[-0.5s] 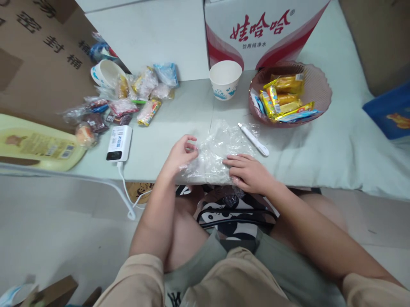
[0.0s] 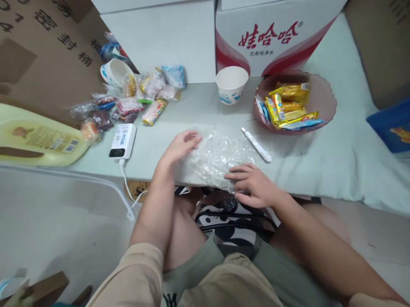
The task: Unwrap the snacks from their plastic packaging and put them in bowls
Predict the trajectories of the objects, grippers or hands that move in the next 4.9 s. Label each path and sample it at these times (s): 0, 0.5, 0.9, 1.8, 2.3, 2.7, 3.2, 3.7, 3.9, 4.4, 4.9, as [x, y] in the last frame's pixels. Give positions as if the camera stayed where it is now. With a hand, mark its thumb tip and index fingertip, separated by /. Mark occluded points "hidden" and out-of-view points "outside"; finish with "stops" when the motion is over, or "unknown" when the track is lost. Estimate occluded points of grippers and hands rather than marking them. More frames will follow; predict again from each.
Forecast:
clear plastic wrap: [217, 159] [225, 165] [217, 163] [215, 165] [215, 157] [219, 161] [218, 153] [219, 156] [222, 159] [212, 158] [216, 163]
left hand: [202, 140]/[199, 138] [216, 146]/[207, 144] [198, 133]/[195, 131] [193, 150]/[197, 147] [188, 137]/[197, 140] [201, 200]/[213, 173] [183, 147]/[184, 147] [183, 140]/[177, 139] [192, 152]/[184, 149] [177, 149]/[175, 155] [180, 154]/[180, 158]
right hand: [235, 195]/[236, 197] [248, 163]/[237, 151] [231, 172]/[228, 152] [230, 172]/[227, 154] [235, 194]/[226, 189] [248, 164]/[245, 163] [249, 169]/[257, 144] [262, 167]/[251, 174] [271, 152]/[257, 163] [258, 144]/[252, 148] [251, 155]/[254, 149]

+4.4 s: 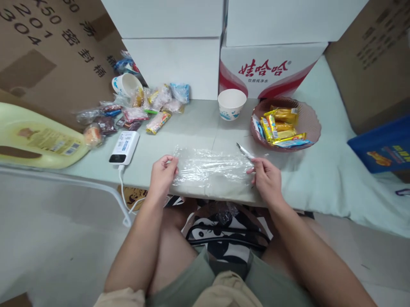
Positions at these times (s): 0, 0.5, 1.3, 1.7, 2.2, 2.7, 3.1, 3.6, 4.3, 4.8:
clear plastic wrap: [213, 169] [216, 173] [213, 174] [218, 182] [214, 176] [223, 162] [224, 156] [221, 164] [227, 160] [227, 169]
left hand: [180, 158]/[177, 163] [182, 163]/[181, 167] [187, 156]/[187, 146] [196, 157]/[199, 149] [207, 157]/[207, 146] [219, 154]/[220, 152] [213, 152]/[215, 149] [210, 153]/[208, 155] [221, 156]/[215, 153] [214, 165]/[217, 156]
right hand: [256, 158]/[251, 161] [249, 167]/[252, 162] [246, 177]/[238, 174] [237, 184]/[235, 170] [227, 179]/[224, 177] [231, 157]/[233, 155] [235, 160]/[230, 149] [242, 159]/[236, 155] [233, 158]/[234, 158] [245, 155]/[242, 162]

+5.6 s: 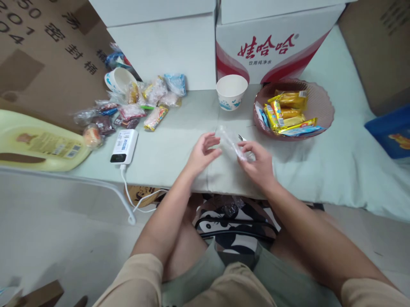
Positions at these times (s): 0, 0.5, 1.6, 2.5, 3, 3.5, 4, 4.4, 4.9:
clear plastic wrap: [231, 145] [225, 150] hidden hidden hidden hidden hidden hidden hidden
light blue Q snack packet: [176, 84] [176, 84] [176, 84] [186, 83] [214, 139] [222, 136] [207, 126] [224, 149] [234, 156]
clear plastic wrap: [176, 84] [176, 84] [176, 84] [186, 83] [216, 142] [224, 137] [209, 127] [221, 147] [222, 148]
white utility knife: [244, 141] [244, 141] [244, 141] [244, 141] [243, 146] [248, 140] [247, 143] [254, 141] [266, 141]
left hand: [221, 151]/[215, 137] [227, 152]/[225, 146] [213, 149]/[215, 150] [205, 142]/[207, 142] [219, 137]/[214, 137] [228, 146]/[214, 133] [214, 133]/[201, 129] [214, 136]/[212, 137] [208, 138]/[205, 139]
right hand: [236, 156]/[242, 156] [229, 155]/[237, 143] [212, 78]/[213, 78] [193, 89]/[196, 84] [247, 155]/[246, 149] [257, 150]/[249, 156] [254, 156]/[247, 154] [260, 152]/[255, 144] [254, 156]/[248, 158]

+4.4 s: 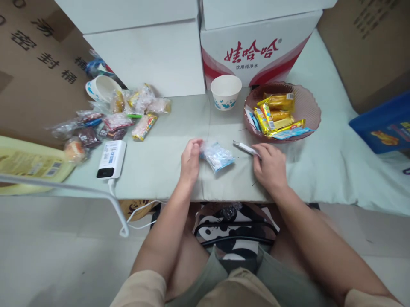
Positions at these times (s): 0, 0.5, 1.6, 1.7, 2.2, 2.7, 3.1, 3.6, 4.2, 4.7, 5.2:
light blue Q snack packet: [217, 157] [228, 163] [240, 166] [242, 165] [254, 160] [298, 115] stops
clear plastic wrap: [215, 155] [215, 156] [235, 179] [236, 183] [198, 158] [193, 153] [193, 161] [228, 167] [225, 164] [223, 176] [229, 173]
white utility knife: [247, 149] [260, 153] stops
left hand: [206, 145]/[204, 145] [201, 146]/[197, 148] [233, 166]/[228, 174] [232, 166]/[226, 174] [165, 147]/[178, 160] [171, 144]/[178, 159] [174, 148]/[186, 161] [193, 154]/[191, 151] [192, 159]/[189, 145] [188, 161]/[183, 164] [193, 145]/[190, 147]
right hand: [254, 156]/[249, 149] [248, 162]/[242, 164] [243, 174]/[244, 160] [241, 175]/[245, 157] [250, 165]/[248, 151] unknown

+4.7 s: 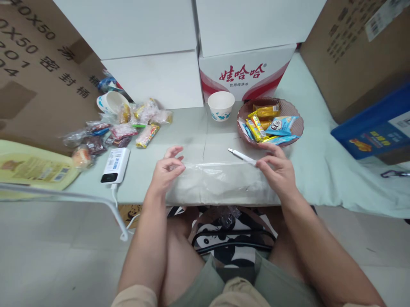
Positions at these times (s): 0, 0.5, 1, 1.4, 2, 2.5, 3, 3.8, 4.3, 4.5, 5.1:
clear plastic wrap: [218, 179] [223, 177] [221, 188] [223, 174] [219, 176] [227, 183] [226, 170] [225, 176] [233, 160] [231, 170] [208, 92]
left hand: [187, 165]/[182, 169] [192, 152]/[189, 154] [209, 154]/[208, 155] [207, 154]/[196, 139] [215, 176]/[212, 157] [221, 180]/[214, 155] [217, 160]/[218, 156] [207, 170]/[211, 176] [221, 167]/[218, 158] [238, 171]/[233, 155] [210, 94]/[206, 92]
right hand: [256, 159]/[256, 167] [248, 169]/[253, 154] [224, 182]/[220, 164] [232, 166]/[237, 151] [231, 172]/[226, 162] [239, 167]/[240, 169] [235, 167]/[242, 150] [244, 162]/[243, 168] [237, 166]/[242, 168] [236, 170]/[230, 167] [237, 164]/[231, 172]

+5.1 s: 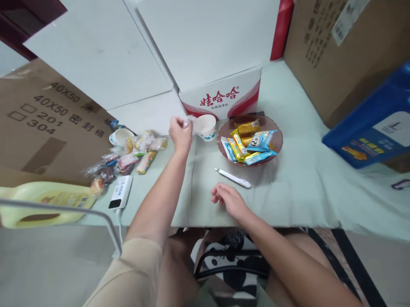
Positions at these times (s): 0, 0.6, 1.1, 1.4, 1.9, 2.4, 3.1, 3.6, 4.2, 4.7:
plastic-wrapped yellow snack: [145, 142] [145, 142] [149, 143] [151, 143] [173, 136] [193, 183] [195, 188] [201, 188] [198, 188] [206, 191]
left hand: [190, 123]/[186, 122] [212, 132]/[212, 133] [188, 117]/[188, 119] [154, 147]/[152, 143] [164, 135]/[166, 134] [187, 170]/[190, 174] [182, 180]/[188, 177] [189, 178]/[194, 176] [196, 190]/[193, 174] [201, 203]/[205, 182]
right hand: [215, 188]/[212, 196] [212, 190]/[207, 197] [211, 191]/[208, 199] [205, 203]/[203, 209] [200, 203]/[198, 209] [206, 202]/[210, 182] [197, 204]/[201, 178] [204, 200]/[204, 197] [200, 207]/[199, 209] [205, 197]/[208, 185]

